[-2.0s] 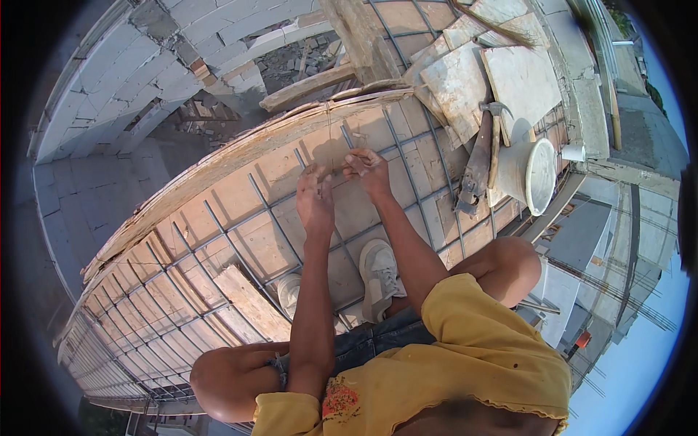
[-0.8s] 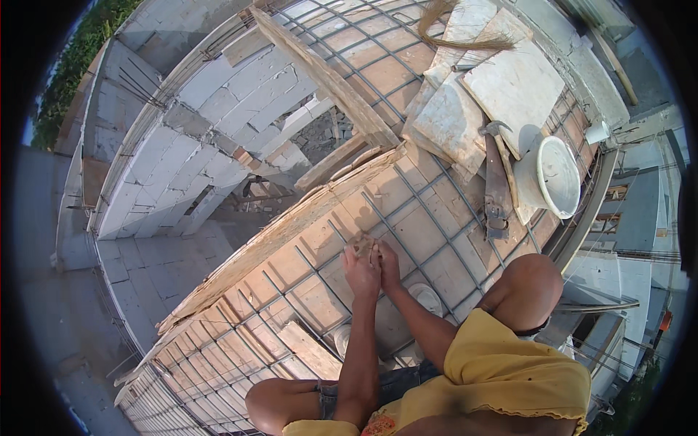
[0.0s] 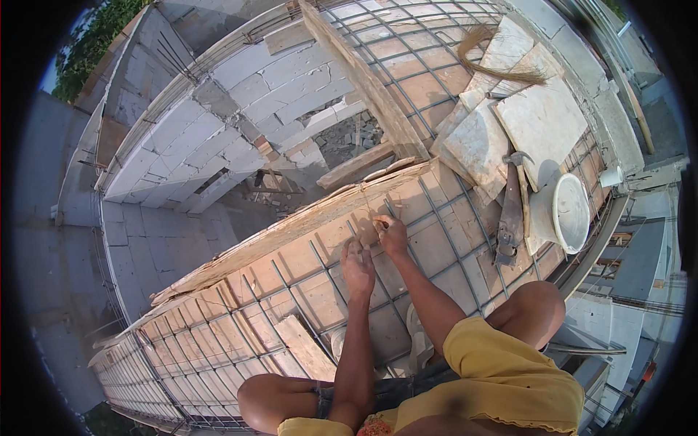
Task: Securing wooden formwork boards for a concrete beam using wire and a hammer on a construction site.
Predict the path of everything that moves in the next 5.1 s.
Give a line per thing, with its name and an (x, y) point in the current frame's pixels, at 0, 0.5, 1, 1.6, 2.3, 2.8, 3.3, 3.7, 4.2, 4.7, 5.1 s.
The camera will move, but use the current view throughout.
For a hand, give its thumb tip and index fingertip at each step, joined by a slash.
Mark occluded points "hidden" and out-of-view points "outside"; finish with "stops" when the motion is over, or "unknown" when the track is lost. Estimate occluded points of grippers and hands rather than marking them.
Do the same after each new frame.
thin tie wire: (370, 220) (386, 213) (392, 214) (399, 212) (361, 220) (392, 206) (393, 214) (397, 206) (391, 201) stops
left hand: (371, 247)/(362, 235) (379, 245)/(375, 233) (394, 245)/(392, 246) (382, 238)/(371, 227) (370, 228)/(364, 224) (377, 229)/(374, 226) (392, 259)/(392, 240) (381, 240)/(376, 229) (387, 231)/(381, 228) (379, 237)/(376, 226) (387, 242)/(382, 234)
right hand: (379, 220)/(380, 219) (390, 218)/(386, 219) (397, 237)/(392, 230) (400, 236)/(401, 225) (377, 232)/(365, 215) (391, 229)/(393, 215) (397, 228)/(389, 232) (403, 230)/(401, 226) (388, 220)/(388, 213) (392, 236)/(381, 215) (387, 233)/(390, 217)

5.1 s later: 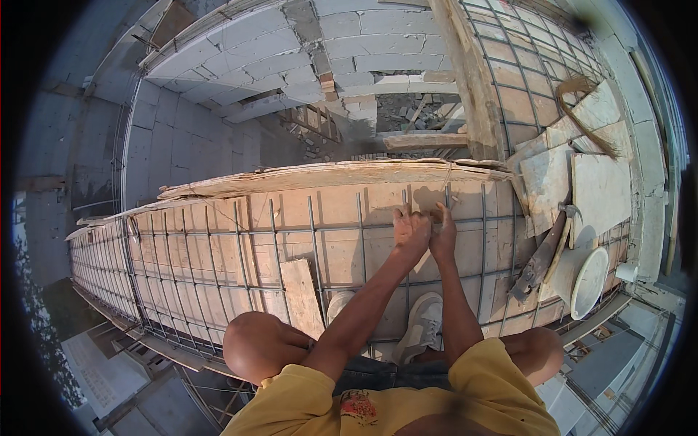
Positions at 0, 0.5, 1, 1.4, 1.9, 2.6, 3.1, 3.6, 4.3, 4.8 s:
thin tie wire: (444, 193) (442, 198) (436, 192) (429, 195) (423, 206) hidden hidden hidden hidden hidden
left hand: (425, 226)/(424, 216) (431, 242)/(423, 225) (425, 216)/(422, 211) (419, 210)/(418, 204) (422, 231)/(422, 221) (413, 137)/(401, 118) (400, 176)/(397, 158) (417, 164)/(404, 149) (277, 175)/(259, 155) (280, 247)/(261, 218)
right hand: (429, 218)/(438, 204) (431, 224)/(430, 218) (434, 213)/(438, 211) (426, 218)/(424, 211) (423, 235)/(435, 216) (536, 298)/(542, 287) (520, 357)/(517, 314) (558, 294)/(570, 264) (444, 160)/(441, 135) (444, 161)/(443, 136)

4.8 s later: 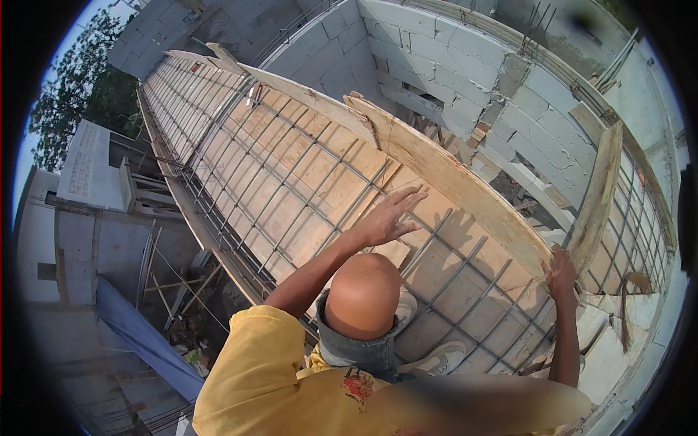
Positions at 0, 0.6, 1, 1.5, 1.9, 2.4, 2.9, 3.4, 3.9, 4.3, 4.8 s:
white plastic bucket: (552, 414) (552, 414) (552, 414) (552, 414) (552, 414) (552, 414) (552, 414) (543, 414) (545, 410) (533, 429) outside
left hand: (421, 226)/(424, 193) (396, 270)/(394, 207) (404, 263)/(411, 231) outside (469, 417)/(488, 399) outside/(488, 424) (493, 226)/(516, 205) (500, 211)/(513, 203) (502, 215)/(514, 205) (499, 207)/(507, 197) (498, 209)/(507, 199)
right hand: (545, 263)/(557, 247) (540, 263)/(551, 248) (536, 260)/(547, 247) (537, 260)/(548, 247) (543, 269)/(549, 257) (536, 252)/(543, 243) (535, 332)/(548, 325) outside outside outside outside

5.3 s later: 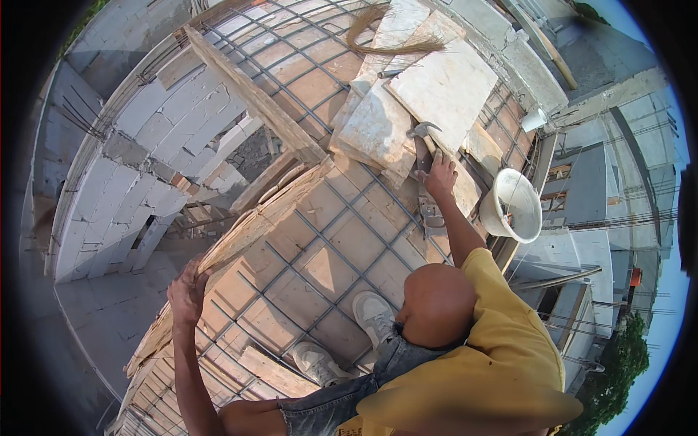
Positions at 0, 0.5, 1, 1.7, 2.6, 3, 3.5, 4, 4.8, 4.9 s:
claw hammer with wooden handle: (432, 147) (449, 145) (478, 152) (468, 175) (468, 175) (468, 175) (468, 175) (468, 175) hidden hidden
long tapered plywood board: (384, 114) (384, 114) (384, 114) (384, 114) (384, 114) (387, 113) (408, 103) (403, 56) (435, 89) (396, 95)
left hand: (208, 273)/(200, 259) (210, 273)/(203, 258) (215, 264)/(208, 246) (217, 262)/(210, 245) (210, 270)/(204, 252) (210, 274)/(203, 258) (212, 272)/(206, 254) (211, 276)/(205, 257) (241, 240)/(237, 223) (224, 264)/(218, 248)
right hand: (418, 172)/(441, 151) (454, 157)/(462, 152) (484, 151)/(495, 144) (374, 166)/(372, 172) (388, 167)/(372, 174) (402, 167)/(385, 170) (428, 164)/(412, 161) (431, 99)/(414, 99) (437, 142)/(426, 142) (418, 139)/(410, 143)

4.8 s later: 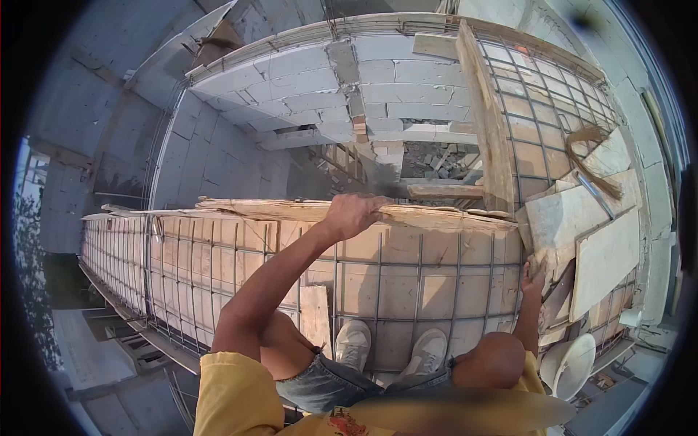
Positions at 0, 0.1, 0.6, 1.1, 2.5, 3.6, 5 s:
long tapered plywood board: (570, 216) (541, 200) (595, 197) hidden hidden hidden (451, 280)
left hand: (380, 217)/(385, 202) (351, 222)/(354, 206) (373, 325)/(370, 281) outside unknown
right hand: (544, 256)/(536, 250) (532, 244)/(524, 242) (565, 277)/(550, 275) (663, 317)/(647, 313) unknown

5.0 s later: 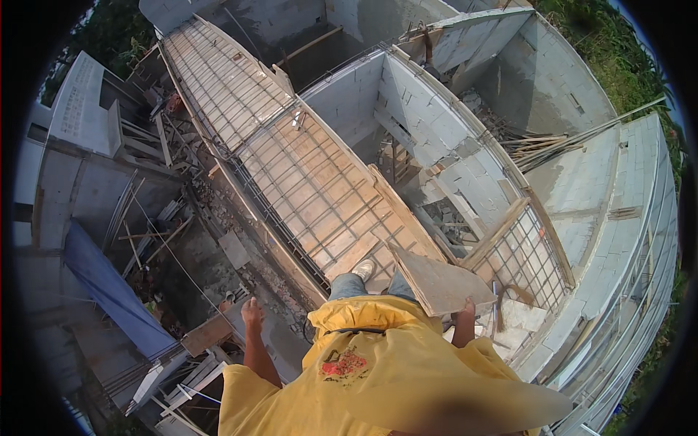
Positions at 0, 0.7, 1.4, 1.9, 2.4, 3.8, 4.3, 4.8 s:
long tapered plywood board: (438, 281) (410, 201) (244, 135) (223, 76) (242, 71) (233, 59) (239, 56) (238, 60)
left hand: (254, 296)/(256, 297) (250, 241)/(245, 242) (148, 100)/(166, 85) (126, 84)/(145, 69) (170, 60)/(174, 62) (190, 30)/(201, 22) (207, 22)/(217, 16) (204, 24)/(209, 22)
right hand: (467, 295)/(458, 292) (449, 240)/(442, 239) (297, 110)/(291, 119) (286, 83)/(286, 91) (289, 82)/(293, 91) (272, 90)/(272, 93) (276, 86)/(274, 88) (275, 92)/(273, 94)

